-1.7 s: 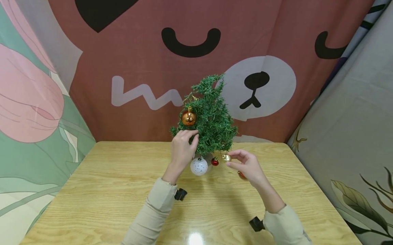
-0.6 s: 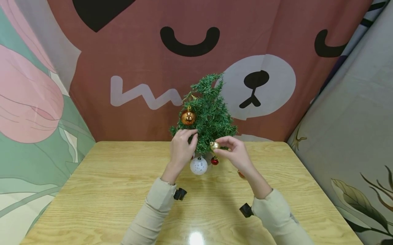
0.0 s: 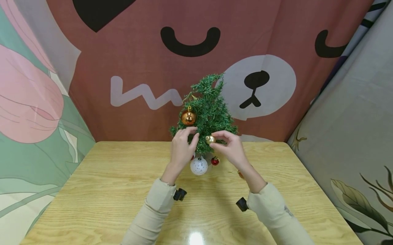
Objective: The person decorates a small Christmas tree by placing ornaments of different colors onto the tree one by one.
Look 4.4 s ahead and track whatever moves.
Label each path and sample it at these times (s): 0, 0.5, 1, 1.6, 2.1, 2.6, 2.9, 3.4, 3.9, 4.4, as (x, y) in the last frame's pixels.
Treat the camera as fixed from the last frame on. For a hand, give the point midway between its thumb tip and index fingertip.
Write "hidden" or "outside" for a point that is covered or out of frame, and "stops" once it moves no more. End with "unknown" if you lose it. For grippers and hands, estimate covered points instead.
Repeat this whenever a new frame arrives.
left hand: (200, 131) (205, 135) (206, 138) (202, 137) (199, 136) (199, 139) (198, 137) (197, 132) stops

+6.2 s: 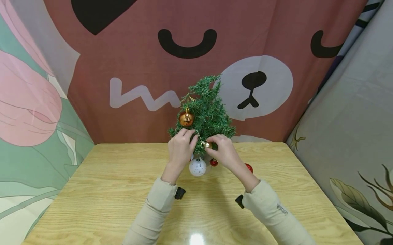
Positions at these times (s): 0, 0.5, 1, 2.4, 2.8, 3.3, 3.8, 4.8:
left hand: (198, 133) (197, 133) (199, 132) (211, 132) (214, 131) (215, 131) (217, 130) (218, 129)
right hand: (207, 146) (207, 146) (215, 143) (241, 155) (245, 159) (250, 162) (251, 165) (248, 167)

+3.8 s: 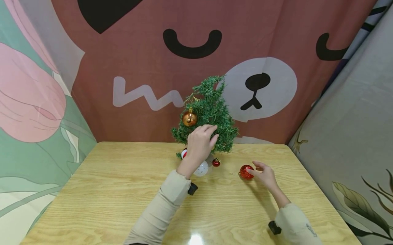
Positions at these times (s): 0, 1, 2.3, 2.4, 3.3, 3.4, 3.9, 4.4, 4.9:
large textured red ball ornament: (247, 172) (246, 172) (247, 173) (247, 173) (246, 164) (247, 163) (247, 157) (249, 152) (249, 148)
right hand: (253, 166) (250, 168) (250, 170) (251, 170) (251, 162) (252, 161) (254, 157) (257, 152) (256, 148)

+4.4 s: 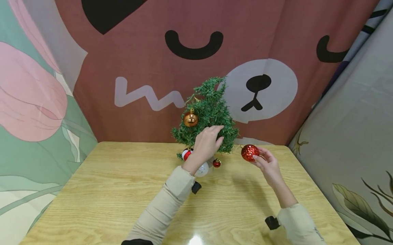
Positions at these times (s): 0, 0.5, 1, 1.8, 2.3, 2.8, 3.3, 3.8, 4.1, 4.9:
large textured red ball ornament: (250, 153) (250, 149) (248, 144) (247, 139) (246, 136) (244, 135) (244, 136) (242, 136) (242, 137) (243, 142)
left hand: (226, 132) (225, 130) (225, 130) (227, 130) (227, 129) (228, 127) (228, 127) (232, 130) (234, 134) (235, 139)
right hand: (257, 153) (257, 148) (256, 143) (255, 138) (253, 135) (252, 134) (251, 135) (250, 137) (250, 138) (252, 143)

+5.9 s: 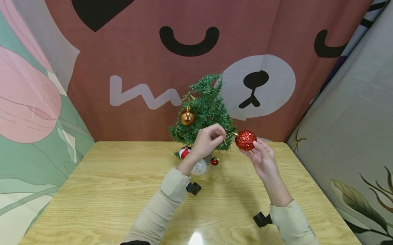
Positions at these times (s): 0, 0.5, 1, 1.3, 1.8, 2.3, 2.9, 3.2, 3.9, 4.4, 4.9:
large textured red ball ornament: (246, 141) (242, 139) (241, 135) (241, 134) (241, 134) (241, 135) stops
left hand: (228, 136) (225, 132) (226, 125) (228, 124) (230, 123) (232, 125) (233, 124) (231, 124) (228, 127) (231, 125) (233, 123)
right hand: (254, 140) (250, 138) (249, 134) (248, 132) (248, 133) (248, 133) (249, 134) (249, 135) stops

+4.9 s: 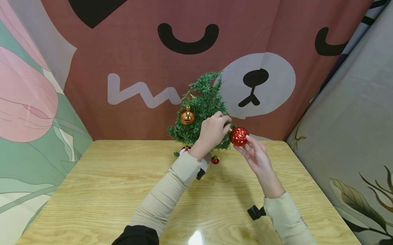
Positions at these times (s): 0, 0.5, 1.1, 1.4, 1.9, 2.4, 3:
large textured red ball ornament: (239, 137) (240, 136) (240, 137) (240, 137) (239, 140) (235, 145) (230, 147)
right hand: (247, 136) (247, 135) (248, 136) (248, 137) (246, 140) (243, 143) (237, 148)

